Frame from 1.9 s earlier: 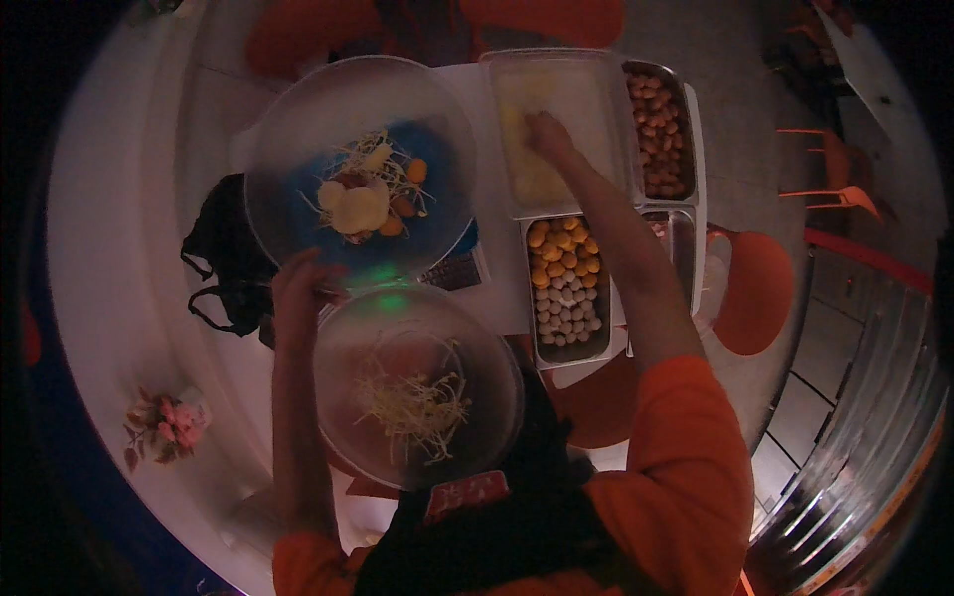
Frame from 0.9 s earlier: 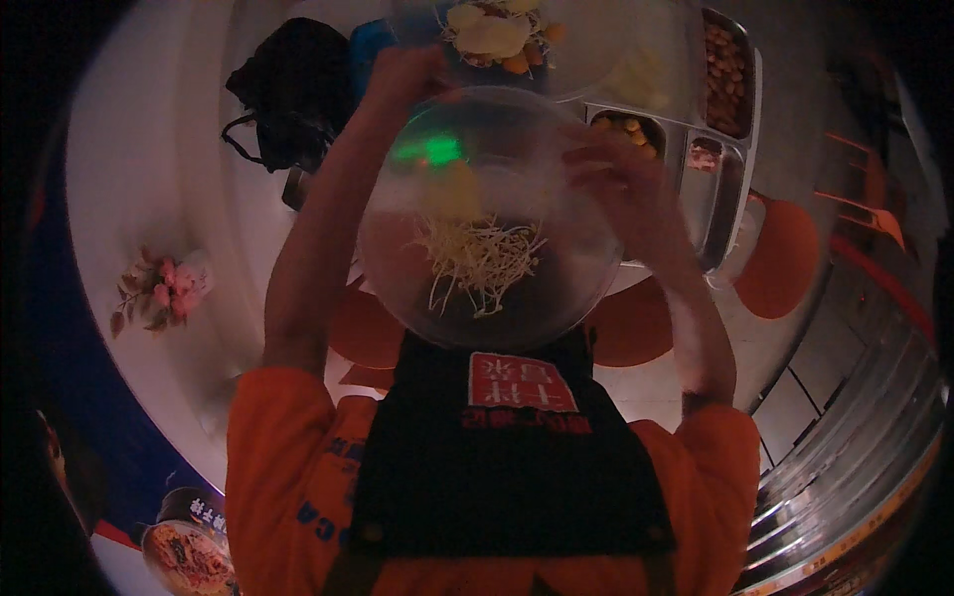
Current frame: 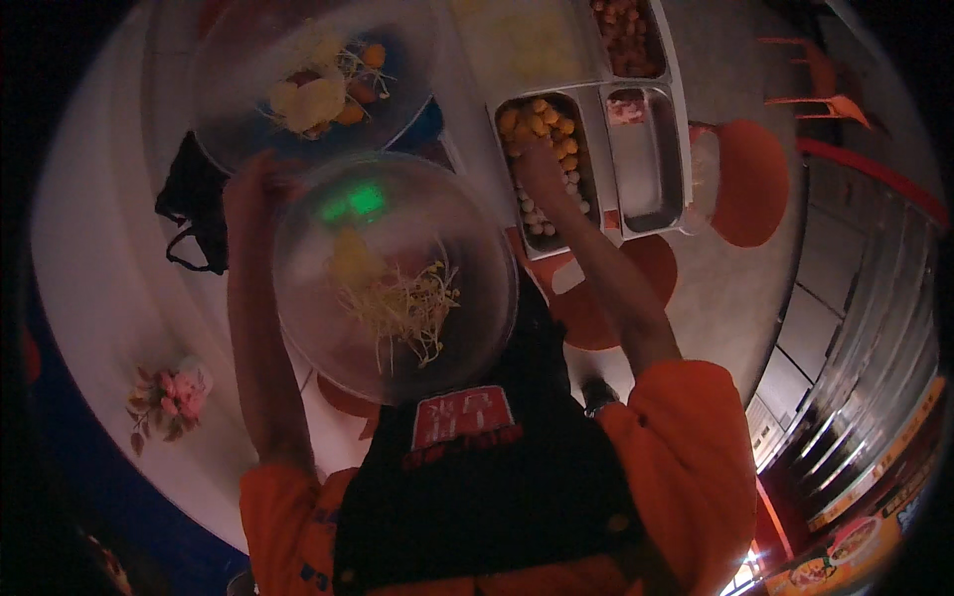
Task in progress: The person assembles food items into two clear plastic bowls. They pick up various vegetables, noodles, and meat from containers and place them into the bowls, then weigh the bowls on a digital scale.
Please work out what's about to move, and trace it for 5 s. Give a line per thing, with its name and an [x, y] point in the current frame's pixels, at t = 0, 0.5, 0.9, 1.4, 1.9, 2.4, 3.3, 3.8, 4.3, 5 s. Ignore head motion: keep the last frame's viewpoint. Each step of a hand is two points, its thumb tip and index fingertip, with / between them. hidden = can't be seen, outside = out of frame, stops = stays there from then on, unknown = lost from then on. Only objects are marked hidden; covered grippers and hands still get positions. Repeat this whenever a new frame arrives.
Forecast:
clear plastic bowl: [316, 74] [329, 67] [325, 66] [332, 74] [373, 42] [395, 30] [420, 26] [435, 35] [548, 38] [800, 273]
clear plastic bowl: [395, 277] [405, 272] [403, 278] [401, 282] [410, 267] [420, 265] [434, 259] [450, 252] [468, 251] [547, 279]
pale potato slices: [353, 259] [359, 265] [366, 274] [357, 267] [368, 246] [388, 240] [402, 232] [406, 231] [435, 211] [569, 251]
orange food balls: [523, 143] [539, 129] [460, 187] [379, 259] [401, 212] [408, 209] [427, 204] [440, 199] [474, 200] [611, 269]
white quail eggs: hidden hidden hidden [535, 181] hidden hidden [452, 198] hidden hidden [624, 281]
pink meat slice: [626, 110] [626, 110] [626, 110] [626, 110] [626, 110] [626, 110] [625, 112] [676, 175] [455, 295] [528, 388]
left hand: [272, 165]/[278, 159] [302, 158]/[307, 164] [302, 166]/[312, 166] [287, 159]/[298, 163] [309, 129]/[318, 132] [326, 111]/[337, 117] [345, 97]/[354, 102] [369, 91]/[379, 98] [444, 82]/[447, 90] [753, 206]/[748, 201]
right hand: [522, 160]/[517, 144] [531, 141]/[539, 116] [578, 152]/[582, 136] [537, 202]/[535, 185] [528, 276]/[533, 234] [621, 115]/[632, 112] [610, 110]/[615, 114] [677, 182]/[671, 174] [658, 295]/[656, 280] [561, 450]/[571, 449]

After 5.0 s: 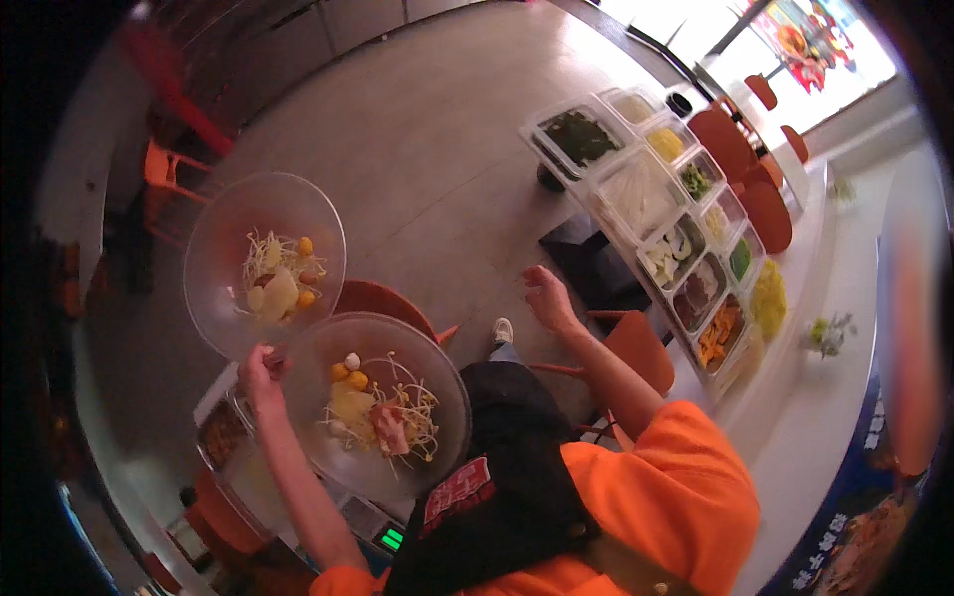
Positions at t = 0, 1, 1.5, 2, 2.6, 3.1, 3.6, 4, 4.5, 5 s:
clear plastic bowl: [265, 265] [494, 105] [683, 104] [769, 156] [824, 202] [813, 187] [779, 150] [799, 161] [804, 174] [796, 163]
clear plastic bowl: [373, 405] [453, 309] [667, 246] [769, 255] [811, 269] [797, 269] [762, 264] [784, 262] [776, 271] [769, 269]
pale potato slices: [350, 407] [433, 277] [654, 203] [758, 214] [796, 219] [784, 220] [753, 217] [775, 216] [768, 229] hidden
orange food balls: [349, 375] [460, 251] [664, 203] [759, 222] [804, 240] [791, 238] [758, 226] [780, 226] [776, 237] [769, 231]
white quail eggs: [352, 361] [477, 244] [671, 209] [766, 243] [811, 255] [796, 249] [762, 234] [784, 237] [782, 247] [774, 240]
pink meat slice: [391, 428] [482, 326] [742, 247] [828, 242] [864, 233] [857, 243] [829, 261] [849, 253] [837, 263] [834, 262]
bunch of enoki mushrooms: hidden hidden [774, 333] [784, 342] [872, 247] [801, 182] [773, 159] [792, 167] [797, 174] [789, 168]
bunch of enoki mushrooms: hidden hidden hidden hidden hidden hidden [786, 350] [829, 339] [923, 266] [769, 272]
left hand: [264, 346]/[266, 341] [417, 130]/[422, 136] [648, 85]/[644, 98] [752, 135]/[743, 145] [799, 173]/[796, 181] [785, 156]/[782, 168] [757, 125]/[746, 137] [778, 134]/[769, 147] [777, 146]/[771, 156] [771, 137]/[763, 148]
right hand: [526, 286]/[523, 276] [706, 341]/[706, 335] [768, 353]/[768, 349] [786, 355]/[784, 357] [875, 262]/[873, 267] [824, 330]/[827, 332] [781, 363]/[786, 362] [826, 349]/[829, 353] [928, 265]/[914, 259] [816, 376]/[822, 366]

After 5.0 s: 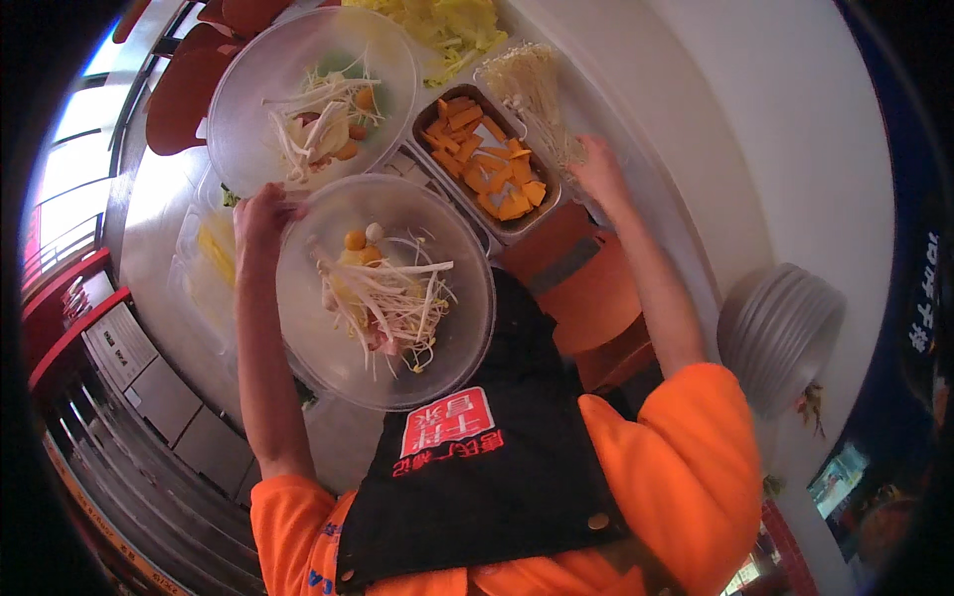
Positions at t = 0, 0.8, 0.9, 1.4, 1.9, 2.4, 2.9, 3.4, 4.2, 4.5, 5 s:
clear plastic bowl: [313, 104] [296, 129] [304, 123] [326, 98] [353, 95] [307, 110] [291, 116] [300, 115] [307, 139] [293, 143] [257, 155]
clear plastic bowl: [386, 291] [387, 298] [389, 294] [398, 288] [407, 291] [394, 301] [385, 304] [388, 297] [396, 292] [398, 298] [384, 311]
orange food balls: [362, 247] [357, 257] [359, 253] [372, 244] [382, 244] [364, 256] [355, 261] [360, 254] [363, 254] [359, 260] [341, 274]
white quail eggs: [374, 232] [370, 242] [371, 238] [385, 232] [400, 234] [375, 242] [367, 244] [372, 239] hidden hidden hidden
bunch of enoki mushrooms: [316, 128] [301, 145] [305, 143] [327, 120] hidden hidden hidden hidden hidden hidden hidden
bunch of enoki mushrooms: [388, 295] [387, 304] [387, 299] [394, 292] [397, 295] [391, 299] [385, 303] [385, 299] [381, 315] hidden hidden
bunch of enoki mushrooms: [563, 142] [553, 132] [558, 130] [596, 119] [326, 107] [305, 116] [290, 124] [303, 123] [303, 151] [291, 154] [260, 159]
bunch of enoki mushrooms: hidden hidden hidden hidden hidden [542, 78] [540, 76] [576, 72] [385, 288] [397, 287] [389, 299]
left hand: [275, 191]/[287, 195] [274, 202]/[282, 208] [274, 200]/[283, 206] [291, 183]/[302, 188] [307, 166]/[322, 173] [270, 197]/[285, 197] [262, 210]/[272, 202] [273, 200]/[285, 205] [286, 202]/[299, 207] [281, 219]/[291, 225] [252, 251]/[263, 239]
right hand: [569, 162]/[574, 135] [586, 147]/[581, 135] [586, 145]/[583, 133] [603, 121]/[603, 110] [356, 87]/[351, 54] [553, 95]/[562, 84] [557, 99]/[560, 91] [581, 102]/[580, 103] [428, 314]/[423, 289] [429, 275]/[419, 257] [509, 50]/[507, 25]

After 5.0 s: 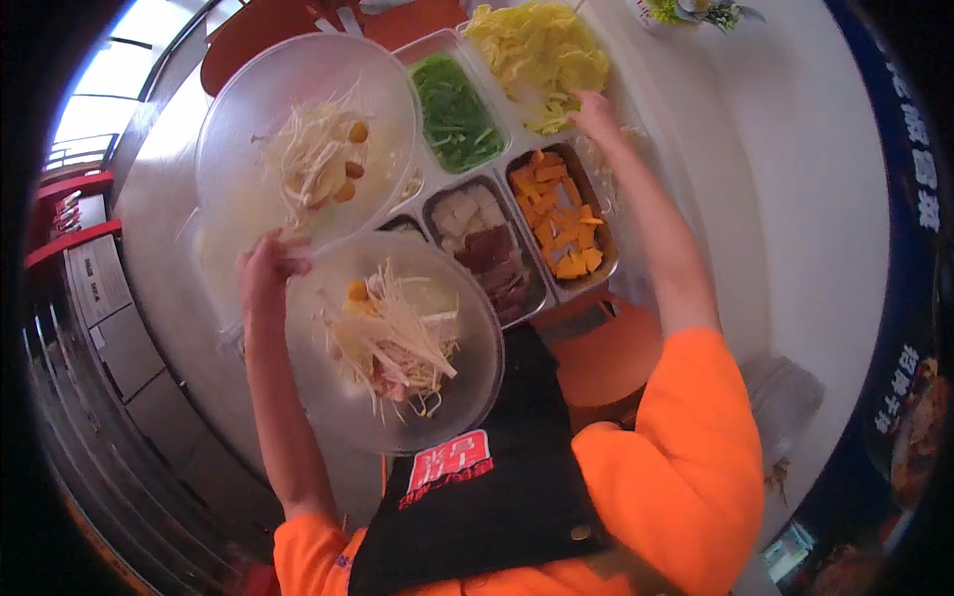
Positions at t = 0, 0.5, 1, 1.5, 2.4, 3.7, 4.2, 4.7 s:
clear plastic bowl: [309, 145] [324, 121] [370, 106] [380, 108] [337, 138] [300, 154] [304, 143] [330, 132]
clear plastic bowl: [394, 341] [396, 338] [415, 329] [419, 328] [408, 341] [390, 342] [387, 336] [398, 329]
orange food balls: [359, 292] [364, 284] [386, 273] [391, 274] [373, 291] hidden hidden hidden
bunch of enoki mushrooms: [310, 149] [319, 134] [367, 113] [368, 130] [329, 153] [295, 177] [300, 159] [321, 148]
bunch of enoki mushrooms: [402, 331] [411, 321] [425, 315] [427, 319] [419, 328] [412, 324] [412, 320] [422, 315]
napa cabbage leaves: hidden [550, 116] [577, 70] [470, 63] [330, 97] [291, 121] [294, 108] [320, 91]
napa cabbage leaves: hidden hidden hidden hidden [525, 102] [359, 324] [360, 316] [360, 308]
left hand: [276, 241]/[289, 232] [279, 220]/[289, 212] [314, 189]/[327, 189] [330, 190]/[337, 182] [293, 223]/[302, 216] [271, 242]/[284, 239] [271, 234]/[283, 230] [287, 212]/[302, 218]
right hand: [568, 116]/[572, 90] [551, 116]/[549, 103] [568, 80]/[565, 66] [460, 73]/[444, 61] [538, 118]/[535, 101] [537, 214]/[531, 185] [528, 177]/[537, 168] [520, 145]/[526, 145]

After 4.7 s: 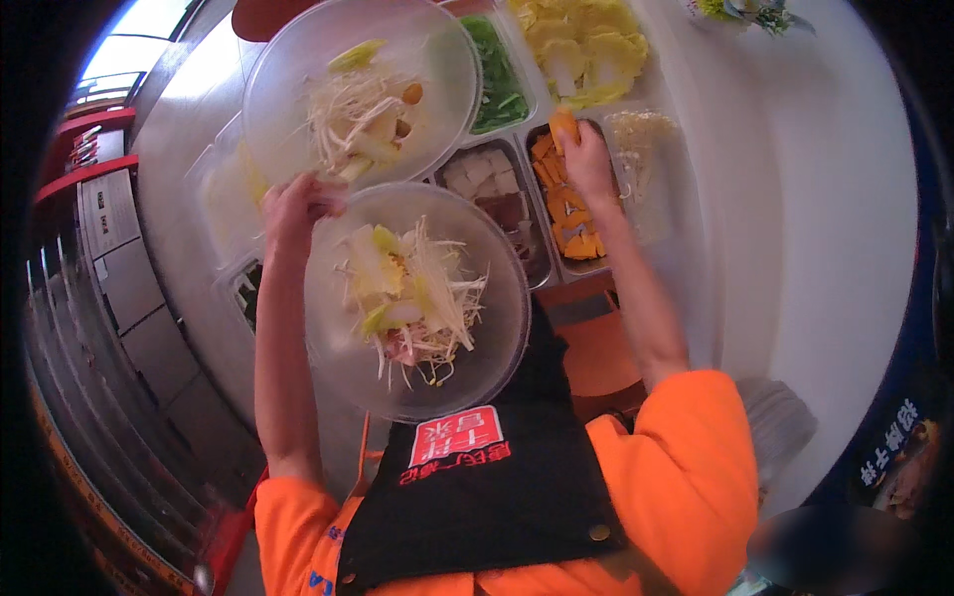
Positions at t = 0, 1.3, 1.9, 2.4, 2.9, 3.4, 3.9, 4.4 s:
clear plastic bowl: [362, 98] [353, 107] [322, 122] [314, 130] [334, 116] [319, 124] [300, 138] [301, 139]
bunch of enoki mushrooms: [352, 113] [341, 132] [309, 139] [298, 151] [319, 137] hidden hidden hidden
napa cabbage leaves: [355, 57] [346, 73] [312, 86] [299, 90] [319, 78] [299, 90] [284, 104] [287, 106]
napa cabbage leaves: [380, 277] [381, 285] [376, 290] [372, 290] [376, 282] [373, 289] stops
orange pumpkin slices: [563, 128] [368, 93] [338, 102] [325, 106] [346, 96] [328, 102] [312, 116] [313, 117]
orange pumpkin slices: hidden [566, 213] [378, 324] [381, 329] [386, 322] [384, 327] stops
green vegetable strips: hidden hidden hidden [484, 80] [463, 39] [306, 143] [282, 158] [282, 160]
green vegetable strips: hidden hidden hidden hidden hidden hidden [510, 87] [525, 64]
left hand: [313, 176]/[328, 183] [310, 186]/[326, 194] [291, 211]/[305, 210] [287, 211]/[303, 215] [300, 195]/[318, 199] [294, 212]/[308, 208] [280, 225]/[295, 226] [280, 219]/[296, 224]
right hand: [557, 128]/[562, 128] [567, 224]/[561, 194] [519, 132]/[516, 112] [499, 88]/[494, 79] [472, 43]/[469, 29] [492, 109]/[493, 74] [510, 87]/[503, 75] [520, 63]/[516, 50]

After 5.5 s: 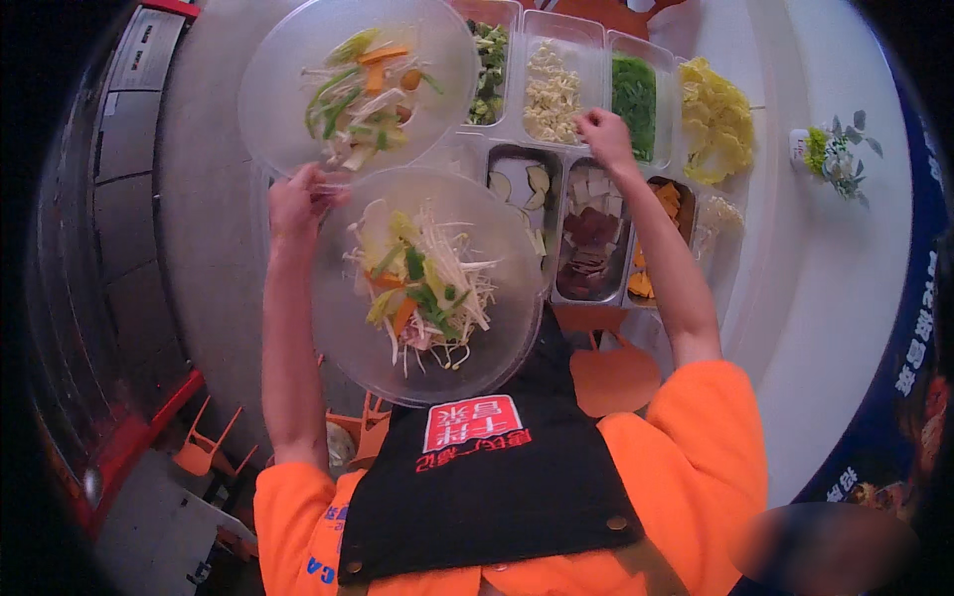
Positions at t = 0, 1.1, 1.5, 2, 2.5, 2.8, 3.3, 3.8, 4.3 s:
clear plastic bowl: [358, 89] [355, 97] [376, 89] [346, 103] [336, 109] [342, 108] [329, 112] [306, 119] [322, 121]
clear plastic bowl: [426, 286] [425, 294] [437, 288] [429, 296] [421, 292] [427, 294] [425, 290] [413, 303] [426, 305]
bunch of enoki mushrooms: [458, 271] [450, 272] [460, 269] [454, 273] [448, 270] [455, 273] [448, 267] [430, 276] [442, 279]
napa cabbage leaves: [355, 46] [346, 58] [370, 50] [337, 66] [324, 70] [332, 77] [314, 80] [292, 80] [307, 83]
napa cabbage leaves: [394, 253] [384, 259] [398, 258] [387, 261] [380, 259] [387, 265] [381, 263] [365, 269] [377, 267]
orange pumpkin slices: [379, 66] [373, 77] [399, 69] [364, 82] [351, 85] [359, 91] [345, 91] [321, 94] [339, 96]
orange pumpkin slices: [395, 299] [394, 308] [400, 301] [397, 308] [395, 307] [396, 308] [394, 309] [384, 318] [397, 319]
green vegetable strips: [332, 101] [328, 113] [353, 101] [322, 119] [311, 123] [320, 126] [305, 131] [282, 139] [298, 141]
green vegetable strips: [429, 295] [428, 303] [436, 297] [430, 305] [425, 299] [427, 297] [434, 310] [422, 321] [433, 319]
white cauliflower pieces: hidden [559, 97] [536, 41] [355, 138] [344, 140] [354, 149] [338, 148] [313, 153] [331, 155]
white cauliflower pieces: hidden hidden hidden [542, 104] [558, 102] [560, 92] [415, 266] [399, 285] [412, 287]
left hand: [317, 169]/[325, 176] [312, 182]/[318, 175] [334, 167]/[347, 168] [310, 191]/[320, 185] [304, 194]/[314, 187] [312, 189]/[322, 194] [307, 189]/[316, 193] [280, 208]/[293, 206] [301, 215]/[307, 206]
right hand: [575, 119]/[580, 120] [560, 98]/[558, 89] [528, 38]/[528, 28] [534, 114]/[536, 91] [552, 100]/[553, 99] [549, 91]/[548, 87] [510, 101]/[507, 97] [509, 89]/[505, 78] [496, 103]/[495, 94]

